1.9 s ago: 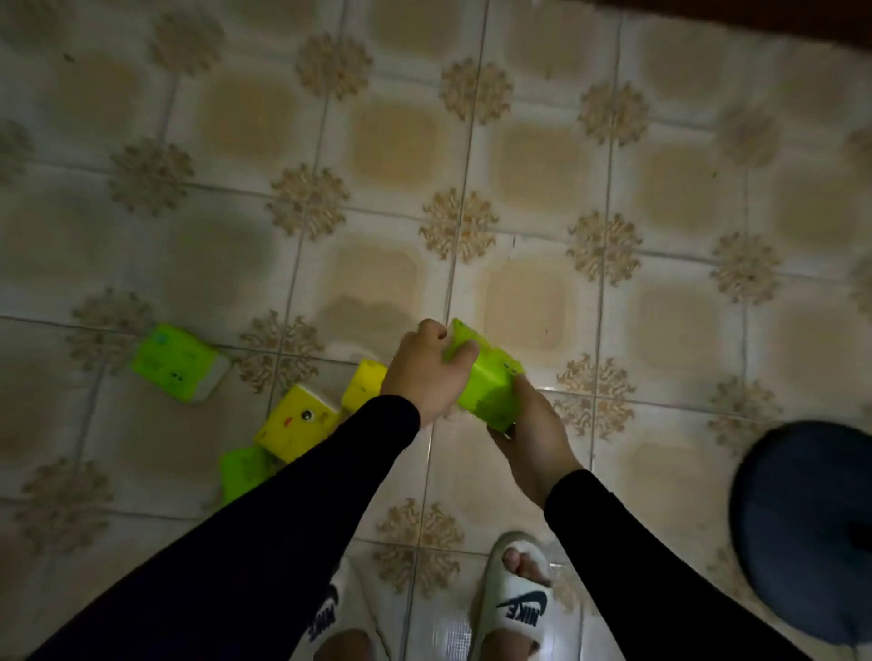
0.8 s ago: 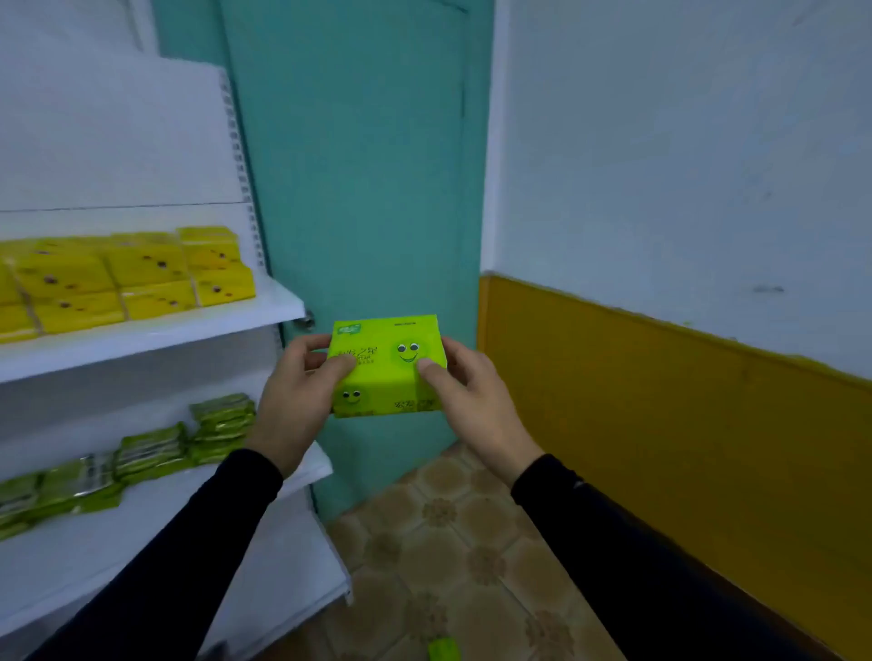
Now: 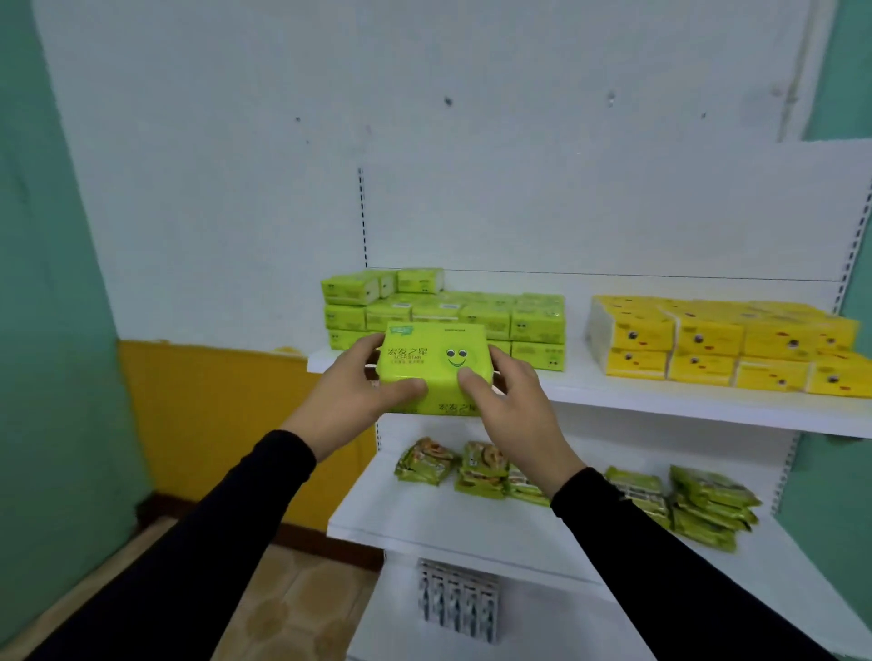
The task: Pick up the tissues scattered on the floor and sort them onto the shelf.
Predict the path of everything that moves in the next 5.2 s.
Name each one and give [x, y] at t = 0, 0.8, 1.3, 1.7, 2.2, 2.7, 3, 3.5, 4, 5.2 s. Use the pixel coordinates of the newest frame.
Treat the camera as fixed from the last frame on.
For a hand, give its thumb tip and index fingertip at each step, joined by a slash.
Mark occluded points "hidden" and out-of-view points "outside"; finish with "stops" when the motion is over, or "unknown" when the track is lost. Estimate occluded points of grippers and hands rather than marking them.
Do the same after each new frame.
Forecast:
green tissue pack: [435, 367] [395, 283] [412, 289] stops
left hand: [423, 375]/[394, 330] [376, 284]/[373, 256] [387, 280]/[388, 271] [410, 254]/[413, 247] [535, 326]/[554, 326] outside outside outside outside outside
right hand: [458, 372]/[454, 365] [394, 277]/[397, 280] [409, 280]/[420, 281] [419, 262]/[436, 259] [592, 365]/[621, 367] outside outside outside outside outside

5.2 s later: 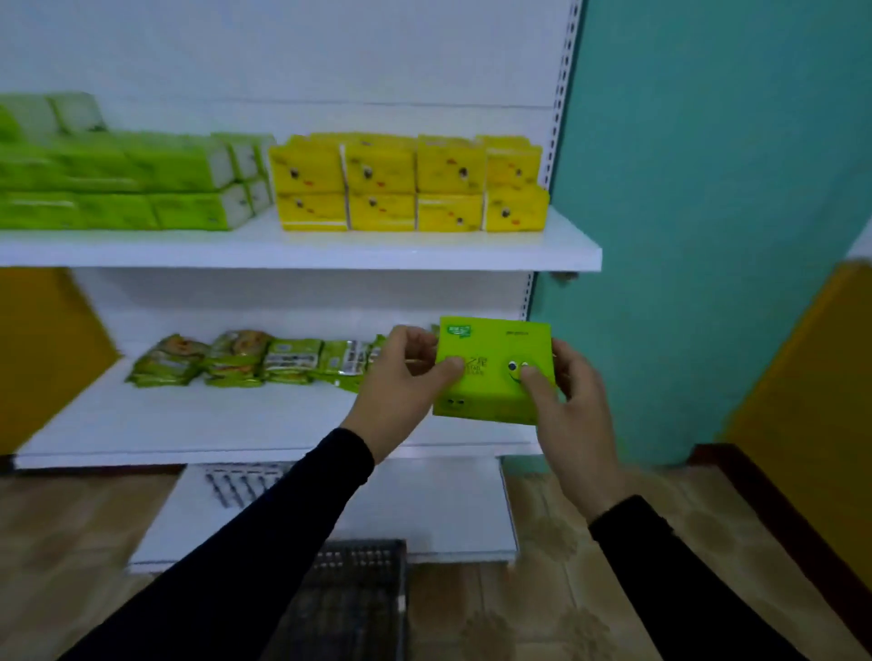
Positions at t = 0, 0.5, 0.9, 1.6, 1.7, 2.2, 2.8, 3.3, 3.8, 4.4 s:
green tissue pack: [493, 368] outside outside outside outside outside hidden hidden hidden hidden
left hand: [457, 361]/[437, 351] outside outside outside outside outside outside/[28, 178] [293, 515]/[358, 482] outside outside
right hand: [520, 368]/[534, 346] outside outside outside outside outside outside/[80, 221] outside outside outside

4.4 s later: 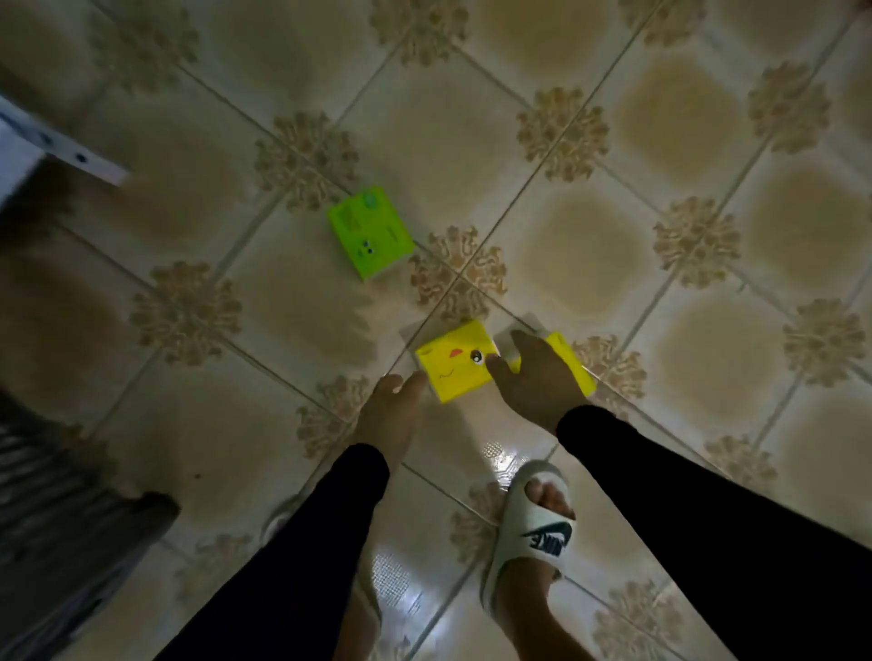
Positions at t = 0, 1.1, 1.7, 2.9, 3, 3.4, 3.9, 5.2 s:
yellow tissue pack: [570, 365] [570, 365] [570, 365] [570, 365] [570, 365] [570, 365] [570, 365] [713, 287]

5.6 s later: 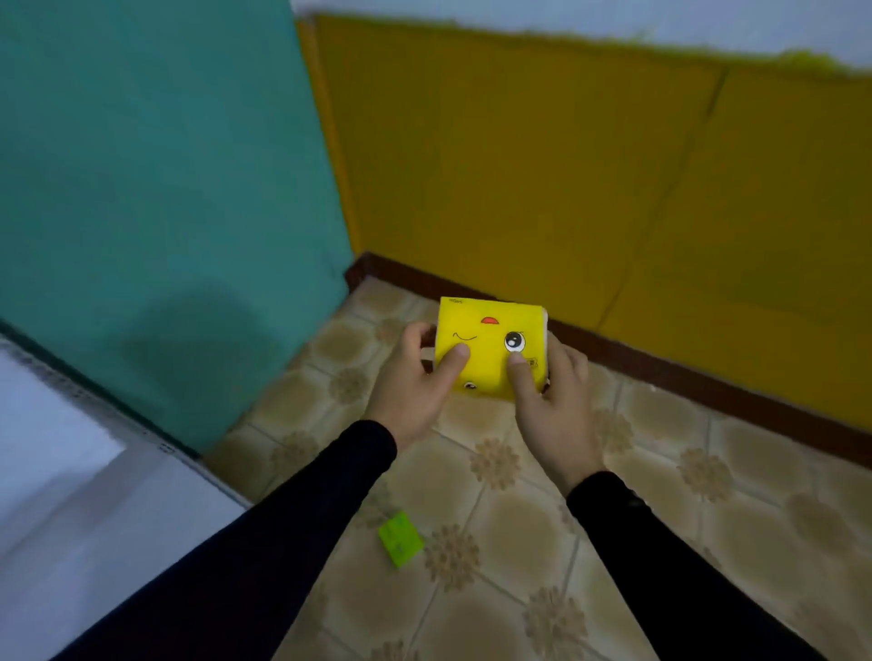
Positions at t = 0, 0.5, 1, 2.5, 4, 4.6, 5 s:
green tissue pack: [401, 538] [401, 538] [401, 538] [401, 538] [401, 538] [403, 534] [398, 429]

